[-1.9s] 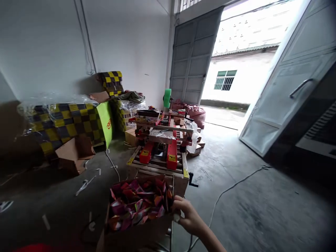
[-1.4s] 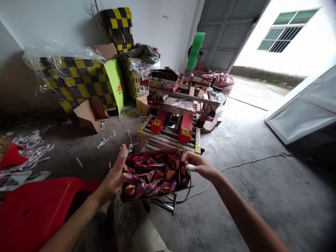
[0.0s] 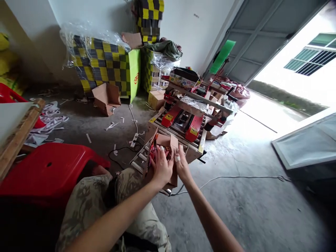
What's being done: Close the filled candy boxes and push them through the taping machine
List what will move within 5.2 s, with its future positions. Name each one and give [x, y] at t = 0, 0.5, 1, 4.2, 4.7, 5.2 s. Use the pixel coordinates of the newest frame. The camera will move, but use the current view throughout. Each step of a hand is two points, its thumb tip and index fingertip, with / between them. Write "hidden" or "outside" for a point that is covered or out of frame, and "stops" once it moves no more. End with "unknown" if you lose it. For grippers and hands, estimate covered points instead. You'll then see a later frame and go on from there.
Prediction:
cardboard candy box: hidden hidden hidden hidden [106, 167] [166, 165]
left hand: [170, 159]/[162, 147] [143, 141]/[143, 131] [163, 152]/[163, 142] unknown
right hand: [177, 153]/[178, 145] [166, 157]/[170, 147] [166, 157]/[168, 147] outside [147, 176]/[143, 180] [206, 180]/[205, 176]

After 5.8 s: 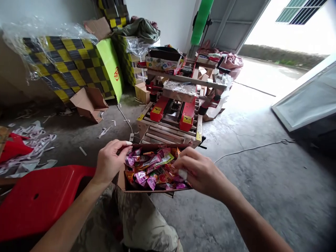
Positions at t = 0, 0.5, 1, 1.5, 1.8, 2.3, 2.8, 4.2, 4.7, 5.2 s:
cardboard candy box: [156, 169] [163, 171] [159, 170] [161, 172] [160, 171] [157, 166] [161, 173] [163, 163] hidden hidden
left hand: [130, 146]/[130, 144] [140, 164]/[143, 159] [119, 172]/[117, 147] [155, 186]/[164, 162] [160, 185]/[167, 164] [157, 176]/[164, 158] [172, 189]/[171, 165] [154, 158]/[155, 146] outside unknown
right hand: [186, 164]/[180, 163] [200, 144]/[200, 143] [203, 175]/[200, 160] [170, 181]/[174, 176] [170, 189]/[171, 178] [173, 171]/[173, 161] unknown

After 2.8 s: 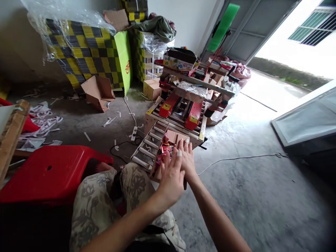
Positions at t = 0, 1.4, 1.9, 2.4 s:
left hand: [181, 171]/[182, 151] [164, 146]/[166, 136] [16, 201]/[3, 191] unknown

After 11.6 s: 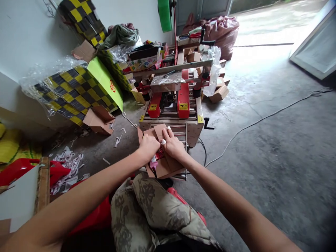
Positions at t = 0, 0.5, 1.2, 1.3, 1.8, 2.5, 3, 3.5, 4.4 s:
left hand: [157, 145]/[157, 148] [159, 162]/[160, 153] [155, 155]/[158, 149] [151, 156]/[157, 147] [161, 147]/[153, 131] [151, 140]/[144, 131] [156, 138]/[153, 129] [156, 137]/[152, 129] [157, 138]/[156, 131]
right hand: [163, 140]/[165, 129] [163, 140]/[165, 129] [163, 140]/[165, 130] [163, 140]/[165, 130] [164, 140]/[165, 130] [164, 139]/[164, 130] [166, 137]/[166, 128] [164, 139]/[166, 129] [168, 153]/[165, 142]

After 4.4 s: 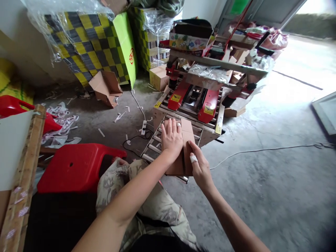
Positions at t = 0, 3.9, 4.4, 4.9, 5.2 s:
cardboard candy box: [5, 190] [5, 190] [175, 150] [175, 152] [175, 148]
left hand: [178, 132]/[178, 124] [150, 162]/[135, 137] [157, 152]/[158, 131] [176, 163]/[179, 144] [176, 166]/[179, 142]
right hand: [192, 154]/[190, 141] [224, 152]/[215, 134] [201, 144]/[204, 139] [182, 149]/[179, 145] [188, 164]/[182, 146]

